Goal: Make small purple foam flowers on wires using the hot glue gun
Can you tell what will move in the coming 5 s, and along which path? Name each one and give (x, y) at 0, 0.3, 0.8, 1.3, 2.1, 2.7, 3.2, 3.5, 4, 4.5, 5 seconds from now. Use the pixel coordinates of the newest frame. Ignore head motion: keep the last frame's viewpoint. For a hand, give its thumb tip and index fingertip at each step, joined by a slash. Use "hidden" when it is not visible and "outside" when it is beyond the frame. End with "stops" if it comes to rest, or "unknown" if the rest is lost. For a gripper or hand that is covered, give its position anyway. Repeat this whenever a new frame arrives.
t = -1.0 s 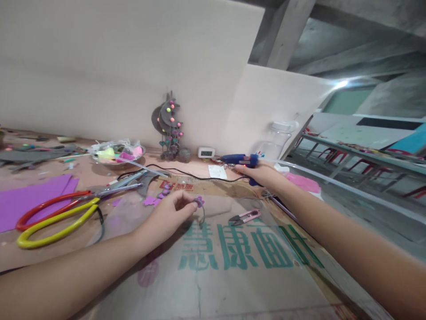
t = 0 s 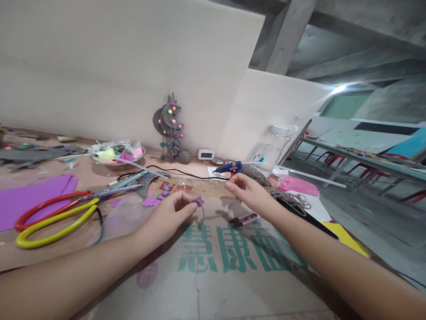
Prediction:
purple foam flower on a gray cord: (199, 202) (198, 200) (199, 205) (201, 206) (201, 206) (202, 209) (203, 209) (201, 207) (202, 208) stops
left hand: (197, 205)/(193, 208) (198, 203)/(194, 207) (198, 207)/(194, 210) (200, 209)/(196, 213) (199, 206)/(198, 212) (200, 207)/(198, 214) (201, 210)/(202, 212) (205, 213)/(204, 209) (200, 208)/(203, 214) (202, 208)/(205, 216) (204, 210)/(206, 218)
right hand: (225, 185)/(231, 190) (202, 214)/(211, 207) (211, 207)/(208, 204) (210, 206)/(208, 211) (212, 208)/(210, 205) (208, 205)/(206, 215) (206, 205)/(202, 213) (205, 207)/(201, 215) (205, 208)/(203, 210) (203, 210)/(204, 206) (205, 207)/(207, 209)

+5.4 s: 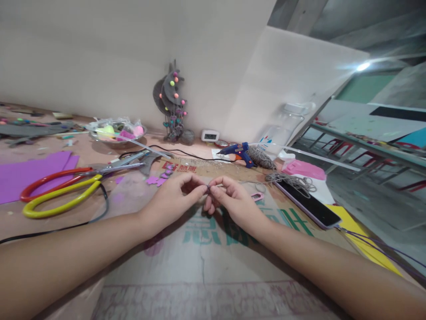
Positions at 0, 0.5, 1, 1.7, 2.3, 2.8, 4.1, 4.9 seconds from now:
right hand: (210, 186)/(211, 189) (218, 177)/(216, 177) (237, 164)/(238, 171) (215, 187)/(216, 175) (215, 182)/(211, 186) (212, 186)/(212, 191) (214, 183)/(216, 187) (226, 173)/(226, 176)

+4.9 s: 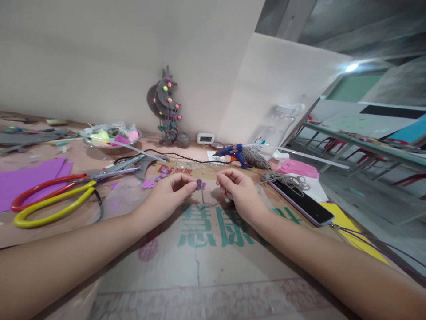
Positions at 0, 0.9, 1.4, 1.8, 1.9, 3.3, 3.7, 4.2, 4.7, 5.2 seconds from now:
purple foam flower on a gray cord: (201, 185) (202, 186) (202, 187) (203, 189) (203, 189) (202, 187) (202, 187) (204, 192) (204, 194) (204, 197)
small pink thread snips: (252, 196) (252, 196) (252, 196) (252, 196) (252, 196) hidden (233, 173) (219, 186) (216, 189) (215, 191)
left hand: (198, 183)/(197, 188) (198, 185)/(197, 190) (199, 185)/(198, 189) (199, 188)/(199, 190) (199, 188)/(198, 190) (198, 187)/(196, 188) (199, 186)/(196, 189) (201, 191)/(198, 194) (201, 191)/(198, 196) (202, 192)/(198, 198)
right hand: (219, 175)/(220, 178) (216, 188)/(215, 185) (212, 180)/(216, 186) (210, 184)/(214, 186) (210, 184)/(215, 187) unknown

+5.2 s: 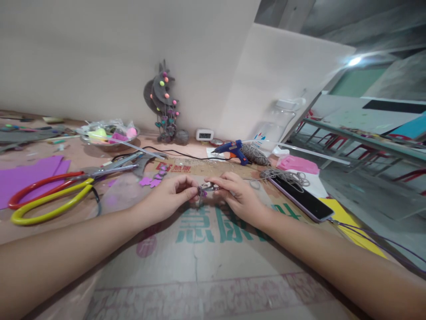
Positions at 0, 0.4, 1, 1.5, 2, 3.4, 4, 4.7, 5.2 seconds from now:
small pink thread snips: (214, 188) (213, 188) (220, 171) (211, 182) stops
right hand: (217, 189)/(205, 180) (217, 190)/(205, 182) (223, 178)/(216, 162) (216, 182)/(211, 187) (212, 188)/(212, 197) stops

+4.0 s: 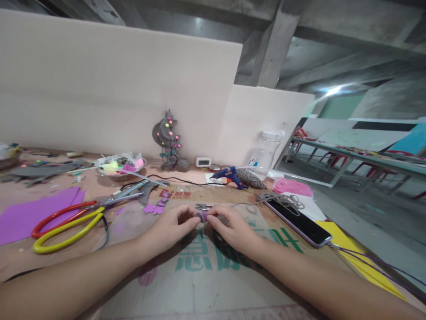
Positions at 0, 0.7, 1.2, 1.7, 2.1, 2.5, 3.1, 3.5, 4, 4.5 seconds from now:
right hand: (208, 217)/(206, 223) (208, 216)/(205, 221) (208, 215)/(205, 223) (203, 222)/(205, 232) (207, 216)/(204, 219) (207, 219)/(206, 224) (208, 215)/(208, 227) (233, 187)/(237, 194) (231, 181)/(231, 173) (229, 176)/(233, 180)

